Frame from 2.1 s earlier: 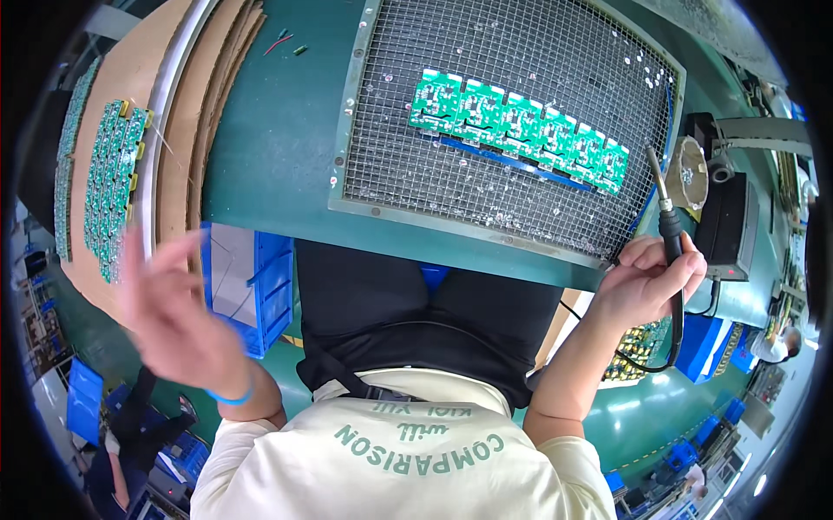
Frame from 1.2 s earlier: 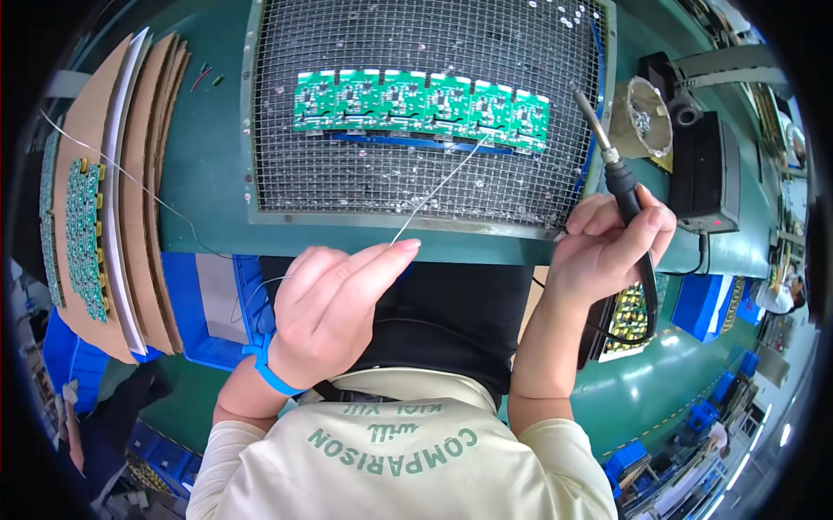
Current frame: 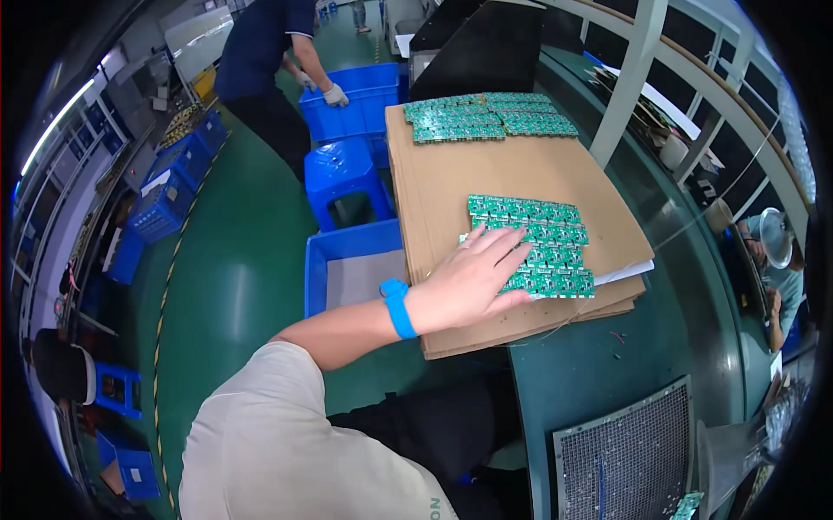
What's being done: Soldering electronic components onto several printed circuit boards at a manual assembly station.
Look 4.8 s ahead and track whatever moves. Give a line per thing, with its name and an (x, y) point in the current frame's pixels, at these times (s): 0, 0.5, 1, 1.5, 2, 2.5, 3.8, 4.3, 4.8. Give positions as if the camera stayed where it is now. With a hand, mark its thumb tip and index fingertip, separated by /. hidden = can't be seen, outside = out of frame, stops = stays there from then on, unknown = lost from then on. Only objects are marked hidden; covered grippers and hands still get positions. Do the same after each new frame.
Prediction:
solder wire: (521, 343) (547, 328) (520, 342) (547, 334) (504, 412) (451, 368) (572, 398) (595, 408) outside
green circuit board strip: (687, 507) (679, 508) hidden hidden hidden outside stops
green circuit board strip: (534, 282) (535, 279) (538, 288) (534, 301) (443, 251) (369, 205) (615, 483) stops
left hand: (523, 293)/(529, 238) (515, 302)/(530, 255) (499, 304)/(530, 278) (489, 314)/(519, 276) (465, 316)/(481, 263) (421, 245)/(409, 203) (601, 435)/(624, 426) (598, 441)/(621, 433) (553, 515)/outside

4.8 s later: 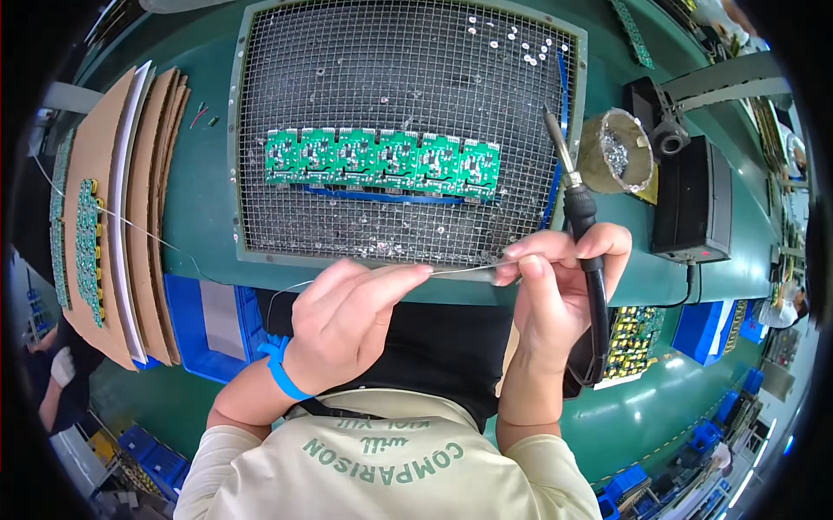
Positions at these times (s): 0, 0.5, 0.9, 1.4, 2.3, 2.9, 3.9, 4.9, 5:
soldering iron: (581, 212) (624, 192) (578, 184) (583, 184) (586, 184) (584, 181) (589, 187) (578, 243) (577, 240)
solder wire: (429, 273) (350, 245) (366, 217) (429, 218) (420, 216) (395, 229) (339, 224) (410, 227) (411, 227)
left hand: (391, 288)/(418, 268) (337, 256)/(342, 240) (346, 230)/(357, 211) (391, 233)/(413, 209) (383, 230)/(401, 208) (364, 245)/(379, 222) (308, 241)/(321, 220) (369, 252)/(394, 226) (370, 251)/(397, 226)
right hand: (522, 251)/(581, 240) (634, 230)/(626, 211) (664, 286)/(569, 182) (660, 266)/(590, 173) (657, 265)/(580, 186) (658, 261)/(578, 182) (634, 222)/(607, 177) (597, 249)/(598, 244) (597, 244)/(598, 240)

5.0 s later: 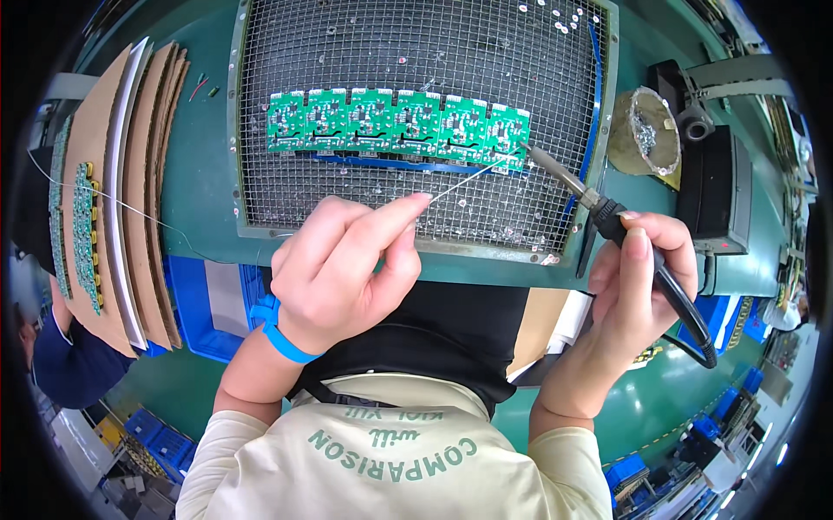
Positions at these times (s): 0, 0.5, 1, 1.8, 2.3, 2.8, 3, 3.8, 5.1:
soldering iron: (610, 221) (612, 219) (664, 221) (601, 181) (606, 181) (604, 180) (608, 180) (610, 180) (616, 182)
solder wire: (432, 199) (423, 217) (302, 219) (353, 189) (373, 195) (351, 218) (329, 203) (320, 209) (287, 199)
left hand: (385, 225)/(418, 197) (383, 241)/(412, 215) (287, 228)/(290, 208) (327, 209)/(341, 183) (340, 219)/(359, 191) (322, 240)/(337, 212) (307, 230)/(320, 200) (292, 234)/(303, 205) (265, 222)/(271, 191)
right hand: (631, 227)/(632, 223) (632, 230)/(636, 222) (667, 244)/(677, 220) (620, 206)/(619, 179) (626, 206)/(626, 178) (619, 206)/(624, 180) (629, 208)/(628, 178) (631, 209)/(629, 179) (639, 211)/(634, 180)

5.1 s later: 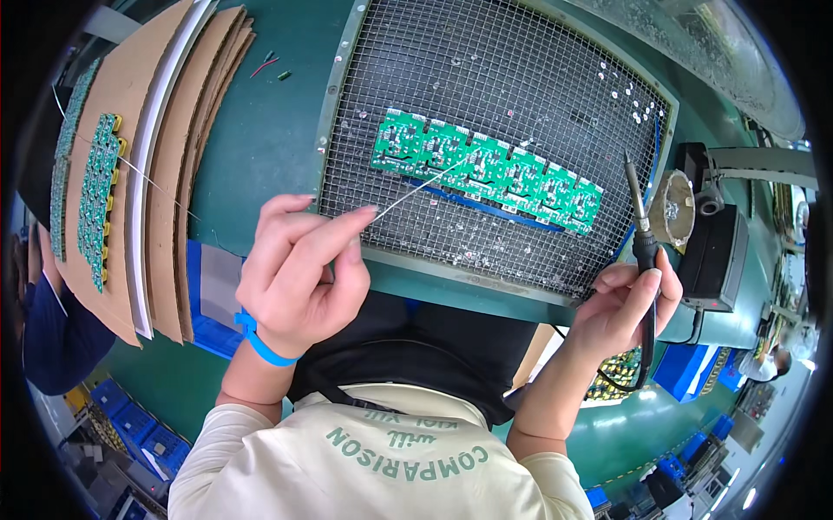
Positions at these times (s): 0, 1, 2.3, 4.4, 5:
solder wire: (376, 217) (362, 230) (354, 203) (305, 247) (164, 233)
left hand: (342, 235)/(367, 208) (330, 246)/(352, 222) (323, 227)/(339, 201) (274, 264)/(287, 244) (79, 294)/(60, 273)

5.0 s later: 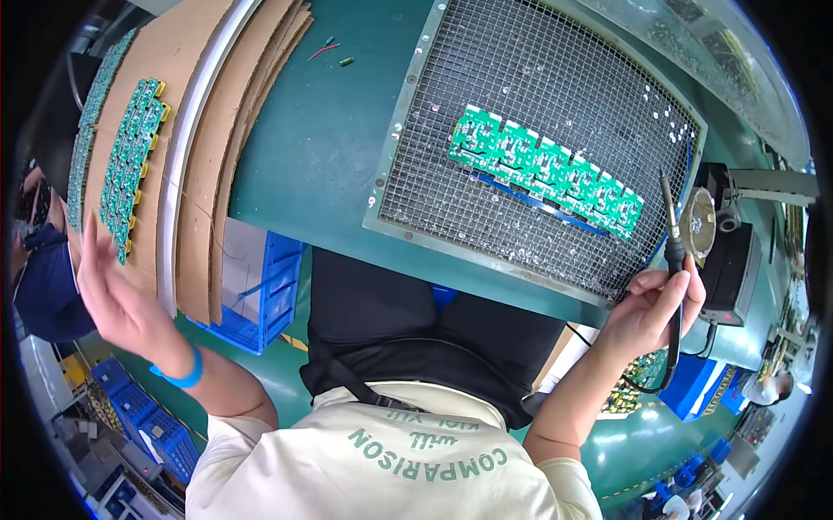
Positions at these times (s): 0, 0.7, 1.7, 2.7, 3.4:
soldering iron: (675, 256) (674, 257) (672, 255) (658, 185) (757, 167)
solder wire: (202, 214) (202, 214) (202, 214) hidden (483, 75)
green circuit board strip: (134, 172) (145, 162) (127, 220) (85, 282) (570, 153)
left hand: (100, 260)/(79, 235) (151, 197)/(126, 177) (127, 254)/(105, 241) (102, 296)/(66, 260) (529, 178)/(551, 88)
right hand: (688, 279)/(686, 257) (685, 281)/(685, 257) (683, 275)/(684, 254) (604, 231)/(648, 208) (738, 136)/(752, 147)

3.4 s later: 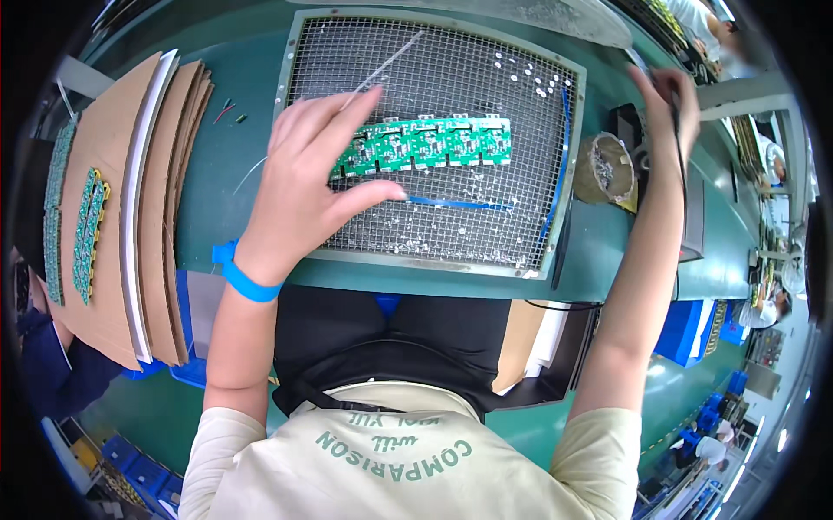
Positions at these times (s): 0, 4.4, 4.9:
soldering iron: (666, 94) (663, 156) (663, 156)
solder wire: (351, 99) hidden (208, 158)

